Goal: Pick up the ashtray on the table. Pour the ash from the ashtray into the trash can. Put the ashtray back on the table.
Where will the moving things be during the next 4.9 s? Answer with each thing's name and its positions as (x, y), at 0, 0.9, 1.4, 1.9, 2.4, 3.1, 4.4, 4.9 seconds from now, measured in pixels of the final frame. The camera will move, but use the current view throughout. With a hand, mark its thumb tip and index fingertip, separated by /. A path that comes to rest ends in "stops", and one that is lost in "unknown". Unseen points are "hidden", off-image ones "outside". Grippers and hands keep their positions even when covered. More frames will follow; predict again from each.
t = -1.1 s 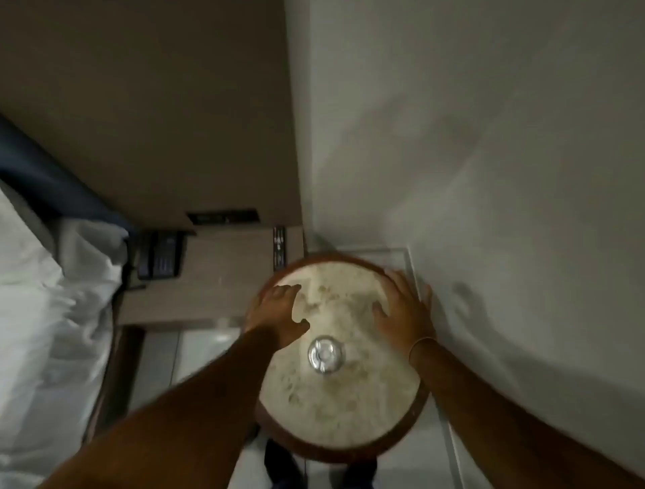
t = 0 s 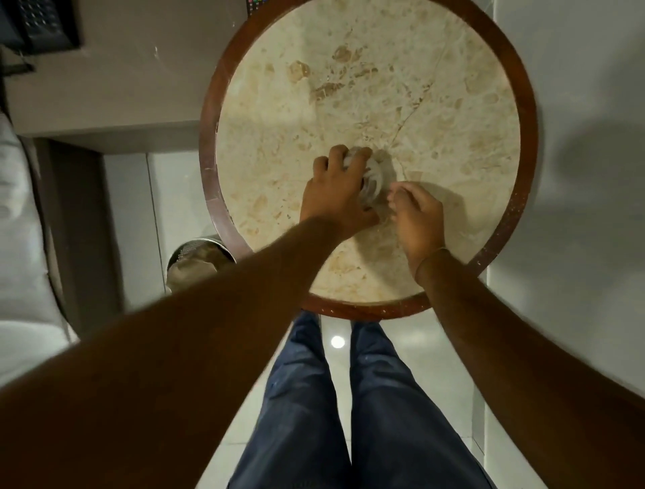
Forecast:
steel ring-shaped ashtray lid: (365, 175) (126, 346) (78, 432) (56, 452) (77, 440) (80, 427) (149, 303) (330, 208)
steel ashtray bowl: (367, 179) (194, 271) (81, 317) (109, 328) (111, 340) (48, 353) (207, 284) (340, 212)
left hand: (379, 214)/(363, 150) (207, 346)/(129, 304) (148, 406)/(74, 400) (130, 408)/(58, 417) (139, 400)/(80, 405) (140, 393)/(82, 397) (216, 311)/(162, 249) (367, 243)/(329, 166)
right hand: (397, 193)/(383, 190) (209, 223)/(204, 245) (101, 313)/(114, 272) (134, 325)/(129, 286) (138, 337)/(118, 296) (86, 343)/(68, 296) (213, 251)/(212, 263) (364, 193)/(330, 206)

